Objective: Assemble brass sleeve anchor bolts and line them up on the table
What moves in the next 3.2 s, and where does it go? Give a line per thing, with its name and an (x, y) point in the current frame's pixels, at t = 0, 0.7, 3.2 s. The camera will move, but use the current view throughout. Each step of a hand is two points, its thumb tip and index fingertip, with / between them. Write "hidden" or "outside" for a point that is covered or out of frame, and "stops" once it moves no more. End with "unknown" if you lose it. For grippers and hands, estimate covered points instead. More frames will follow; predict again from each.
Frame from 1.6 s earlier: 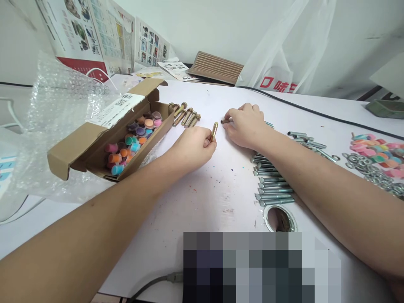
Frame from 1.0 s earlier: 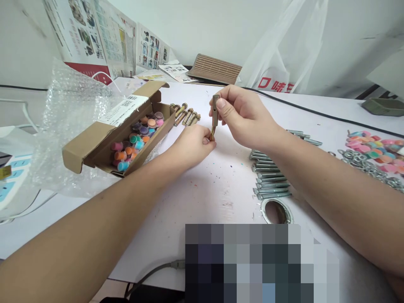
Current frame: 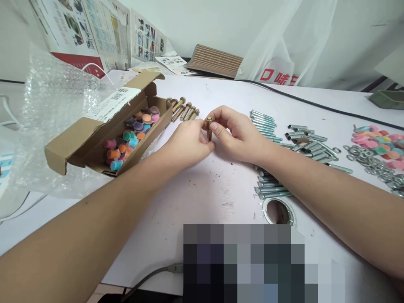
right hand: (211, 127)/(208, 125) (232, 255)/(199, 170) unknown

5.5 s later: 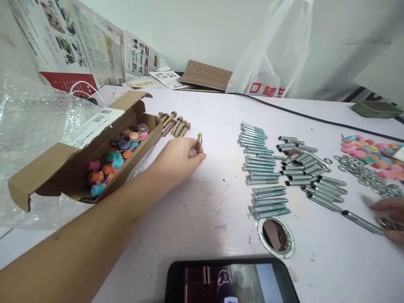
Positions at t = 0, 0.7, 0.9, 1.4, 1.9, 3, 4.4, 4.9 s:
brass threaded bolt: (199, 145) (201, 145) (200, 147) (201, 147) (201, 145) (202, 146) (196, 128) (198, 133)
brass anchor sleeve: (199, 145) (201, 145) (200, 147) (201, 146) (201, 145) (202, 145) (198, 128) (200, 132)
brass flange nut: hidden (282, 184) (203, 137) (200, 134) (202, 132) (202, 135) (209, 124) (209, 131)
left hand: (204, 156)/(199, 159) (207, 157)/(199, 161) (204, 156)/(196, 161) (206, 157)/(195, 161) (205, 156)/(196, 163) (206, 156)/(197, 165) (188, 128)/(191, 140) (192, 130)/(193, 144)

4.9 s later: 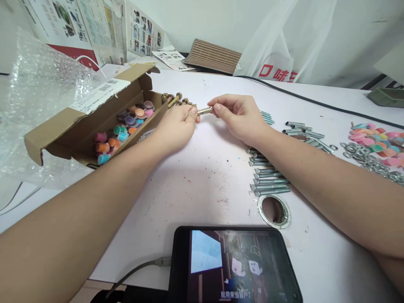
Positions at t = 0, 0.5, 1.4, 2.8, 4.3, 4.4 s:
brass threaded bolt: (203, 112) (207, 112) (204, 111) (203, 105) (206, 106) (207, 104)
brass anchor sleeve: (205, 111) (209, 111) (206, 111) (205, 105) (208, 105) (209, 104)
brass flange nut: (215, 109) (217, 110) (215, 110) (214, 104) (217, 102) (219, 101)
left hand: (198, 109)/(198, 124) (199, 111)/(200, 124) (198, 111)/(199, 123) (195, 108)/(199, 118) (203, 106)/(204, 120) (204, 104)/(205, 118)
right hand: (210, 105)/(208, 109) (214, 96)/(216, 121) (211, 103)/(217, 121) (212, 97)/(213, 111) (215, 100)/(213, 102) (215, 99)/(213, 99)

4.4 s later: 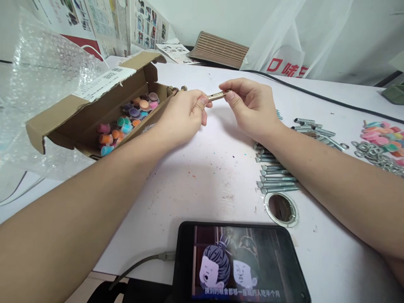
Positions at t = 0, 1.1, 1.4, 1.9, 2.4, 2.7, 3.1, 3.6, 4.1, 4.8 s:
brass flange nut: (226, 93) (224, 95) (230, 99) (230, 100) (225, 100) (226, 95) (227, 95) (234, 97) (226, 98) (228, 97)
right hand: (223, 90)/(219, 91) (224, 87)/(220, 102) (234, 74)/(224, 113) (233, 78)/(225, 113) (224, 91)/(224, 106) (225, 97)/(225, 95) (228, 85)/(226, 104) (242, 73)/(226, 102) (230, 85)/(227, 104) (227, 88)/(226, 100)

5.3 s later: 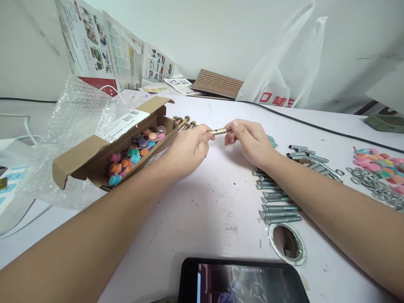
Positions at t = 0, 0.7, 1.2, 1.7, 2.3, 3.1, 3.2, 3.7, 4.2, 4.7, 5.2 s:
brass flange nut: (229, 130) (230, 129) (230, 134) (232, 133) (227, 139) (232, 135) (232, 135) (237, 133) (233, 135) (238, 132) (234, 135)
left hand: (214, 134)/(213, 144) (210, 135)/(211, 144) (208, 138)/(212, 146) (211, 137)/(212, 148) (213, 138)/(213, 148) (216, 133)/(213, 148) (216, 132)/(214, 148) (212, 128)/(211, 149) (215, 136)/(215, 150) (206, 127)/(207, 148) (200, 133)/(195, 137)

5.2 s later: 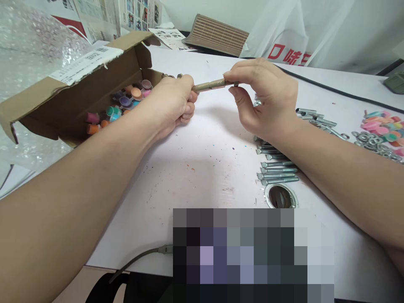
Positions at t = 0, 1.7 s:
left hand: (193, 88)/(186, 92) (194, 69)/(192, 99)

